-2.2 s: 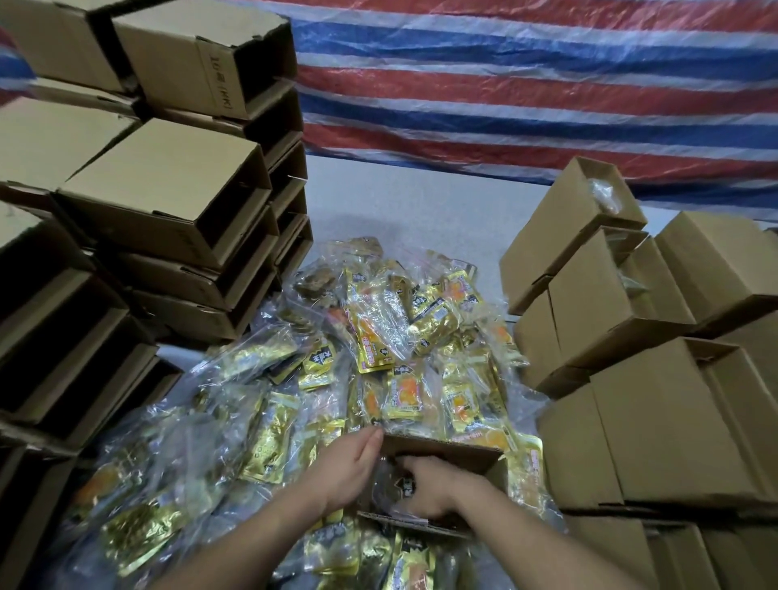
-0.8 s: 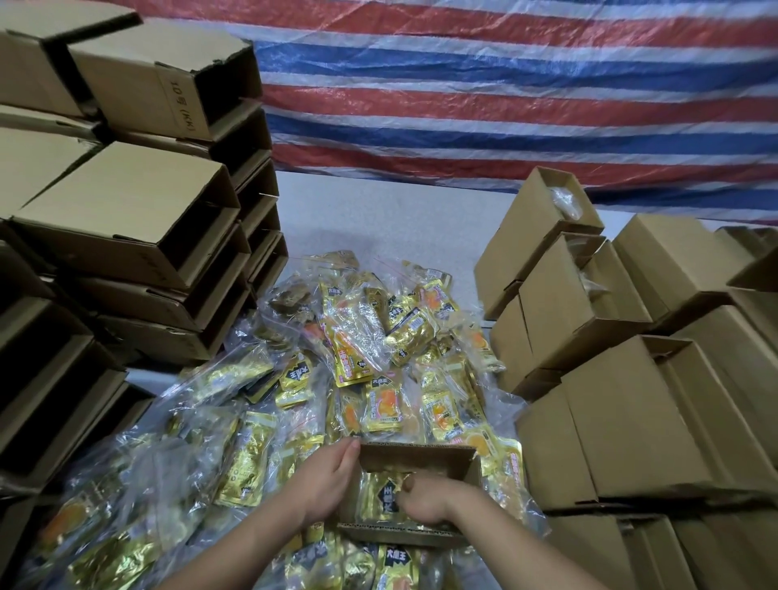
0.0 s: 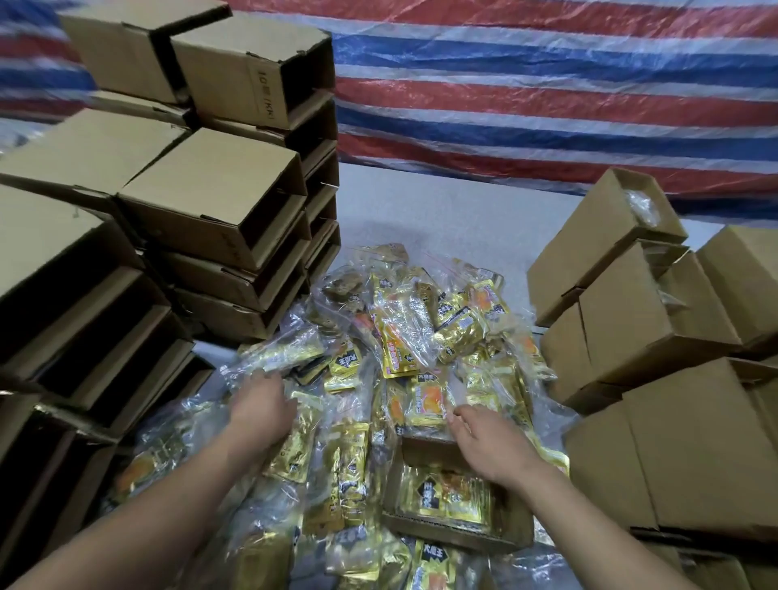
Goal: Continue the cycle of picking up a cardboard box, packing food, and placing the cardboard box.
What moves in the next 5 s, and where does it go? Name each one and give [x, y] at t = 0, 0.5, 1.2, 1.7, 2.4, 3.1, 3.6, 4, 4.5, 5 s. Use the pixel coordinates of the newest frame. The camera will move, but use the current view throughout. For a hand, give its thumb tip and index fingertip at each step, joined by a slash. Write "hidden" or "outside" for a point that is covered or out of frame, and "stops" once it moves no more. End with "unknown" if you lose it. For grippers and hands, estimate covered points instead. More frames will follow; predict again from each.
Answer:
clear bag of gold snack packets: [249, 428] [261, 408] [264, 419] [304, 442] [418, 356] [473, 370] [479, 395] [439, 488] [433, 495] [439, 498]
left hand: [296, 398]/[280, 386] [296, 425]/[241, 411] [297, 440]/[263, 426] [320, 467]/[289, 415] [454, 307]/[431, 305] [483, 279]/[508, 328] [441, 332]/[484, 388] [408, 445]/[413, 439] [406, 437]/[411, 454] [404, 441]/[408, 458]
right hand: [447, 413]/[449, 412] [446, 413]/[448, 424] [446, 414]/[451, 433] [446, 414]/[457, 440] [447, 330]/[431, 319] [440, 418]/[434, 284] [461, 421]/[456, 360] [428, 498]/[444, 466] [426, 506]/[434, 465] [421, 489]/[416, 504]

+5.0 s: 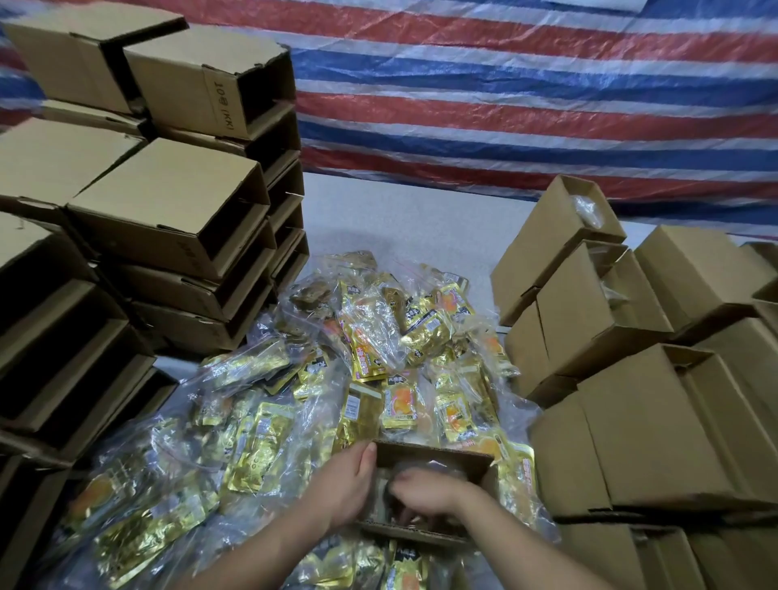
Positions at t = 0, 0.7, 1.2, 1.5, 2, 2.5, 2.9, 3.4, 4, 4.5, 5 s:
open cardboard box: [425, 493] [425, 492] [439, 483] [496, 447] [612, 531] outside outside outside outside [697, 554] [697, 554]
clear bag of gold snack packets: [407, 493] outside outside outside outside outside outside outside outside outside hidden
left hand: [374, 440]/[379, 457] [381, 469]/[381, 441] [389, 435]/[382, 424] [463, 422]/[472, 371] [556, 495]/[554, 489] outside [744, 578]/[752, 569] [744, 567]/[746, 563] [739, 572]/[764, 558] [692, 496]/[717, 483] [427, 408]/[434, 399]
right hand: [392, 487]/[388, 502] [417, 442]/[423, 456] [472, 452]/[454, 438] [536, 427]/[529, 411] [652, 516]/[647, 485] outside outside outside outside outside [539, 408]/[557, 422]

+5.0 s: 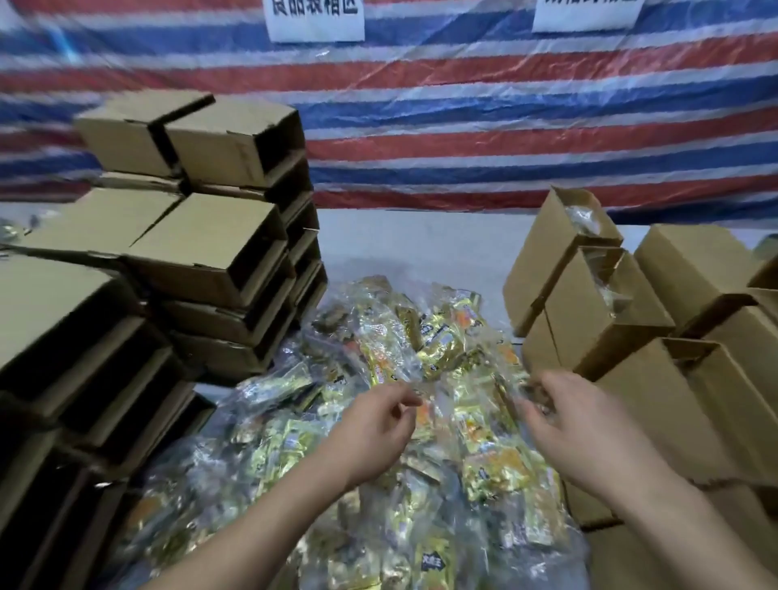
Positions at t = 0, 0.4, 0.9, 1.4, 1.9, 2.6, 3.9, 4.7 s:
open cardboard box: hidden outside outside outside outside [407, 346] [419, 497] [425, 496]
clear bag of gold snack packets: [367, 436] [367, 436] [367, 436] [367, 436] [367, 436] [367, 436] [372, 422] [363, 399]
left hand: [415, 405]/[423, 398] [291, 348]/[300, 346] outside outside outside [375, 300]/[380, 291] [373, 403]/[340, 376] [355, 383]/[359, 377]
right hand: [512, 394]/[533, 407] [344, 354]/[360, 355] [69, 292]/[104, 287] outside outside [483, 302]/[464, 252] [458, 452]/[454, 429] [419, 418]/[433, 389]

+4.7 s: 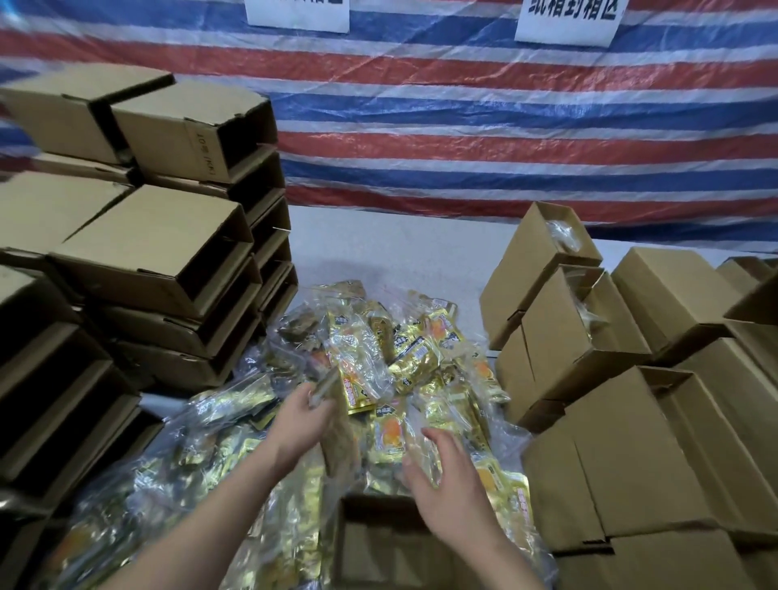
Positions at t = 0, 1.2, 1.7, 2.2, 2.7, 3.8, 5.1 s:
open cardboard box: [401, 544] [391, 532] [394, 533] [396, 529] [395, 528] stops
clear bag of gold snack packets: [337, 426] [383, 451] [367, 527] [370, 534] [372, 535] stops
clear bag of gold snack packets: hidden hidden [337, 441] [337, 441] [337, 441] [336, 444] [356, 377]
left hand: [329, 408]/[334, 401] [358, 447]/[356, 451] [346, 478]/[350, 490] [346, 476]/[349, 490] [344, 479]/[347, 489] [318, 428]/[321, 432] [351, 387]/[318, 356]
right hand: [399, 454]/[414, 420] [365, 512]/[398, 403] [361, 561]/[361, 510] [394, 540]/[395, 541] [407, 534]/[413, 534] [402, 435]/[388, 448] [376, 387]/[394, 373]

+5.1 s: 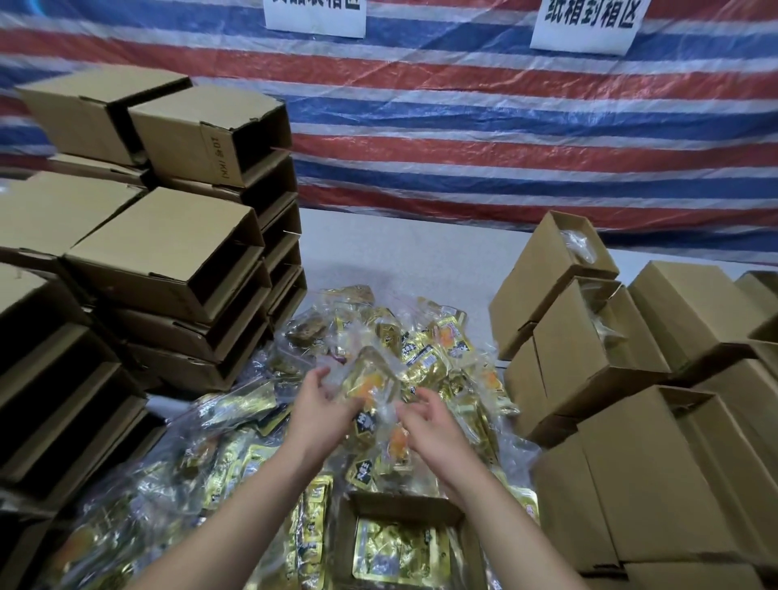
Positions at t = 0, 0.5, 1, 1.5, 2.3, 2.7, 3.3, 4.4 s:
open cardboard box: [405, 544] [405, 544] [405, 544] [409, 547] [415, 545] [406, 548] [408, 546] [409, 526]
clear bag of gold snack packets: [371, 387] [438, 357] [474, 356] [398, 506] [388, 551] [383, 550] [387, 549] [414, 526]
left hand: [365, 396]/[332, 363] [419, 369]/[394, 316] [439, 356]/[454, 354] [361, 475]/[368, 476] [364, 475]/[369, 503] [356, 477]/[357, 510] [357, 475]/[360, 505] [356, 432]/[366, 455]
right hand: [392, 398]/[409, 384] [418, 355]/[412, 350] [472, 339]/[438, 338] [403, 544]/[387, 484] [405, 539]/[413, 537] [406, 562]/[416, 557] [400, 532]/[416, 537] [446, 474]/[443, 481]

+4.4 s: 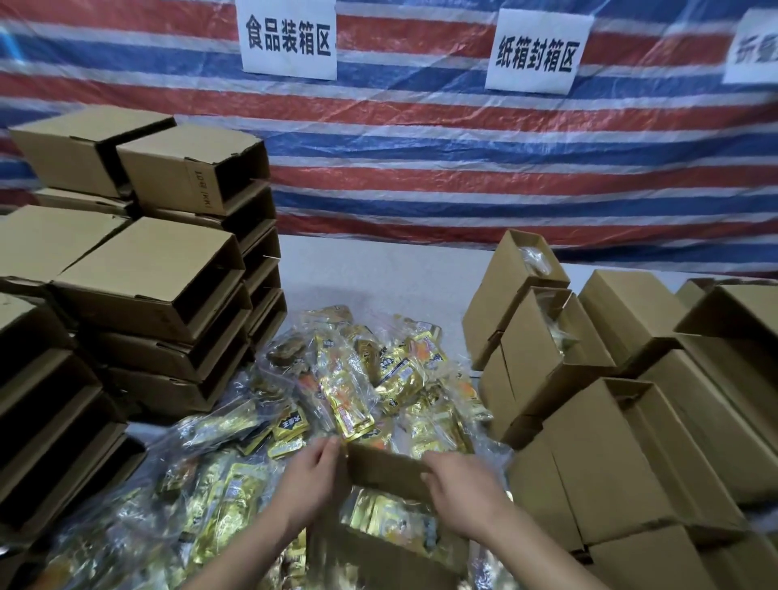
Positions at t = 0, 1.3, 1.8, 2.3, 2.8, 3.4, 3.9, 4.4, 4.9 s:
open cardboard box: [389, 517] [575, 202] [552, 224] [552, 231] [554, 235] [559, 227] [556, 220] stops
left hand: [338, 436]/[348, 458] [583, 167]/[575, 181] [563, 190]/[557, 207] [565, 195]/[552, 211] [577, 175]/[547, 200] [535, 163]/[529, 178] [406, 232]/[414, 248] [266, 365]/[271, 377] [147, 190]/[141, 176]
right hand: [424, 470]/[422, 477] [628, 168]/[616, 171] [599, 188]/[592, 189] [601, 193]/[595, 194] [603, 189]/[602, 199] [610, 149]/[609, 153] [432, 207]/[422, 209] [306, 368]/[292, 376] [195, 226]/[196, 213]

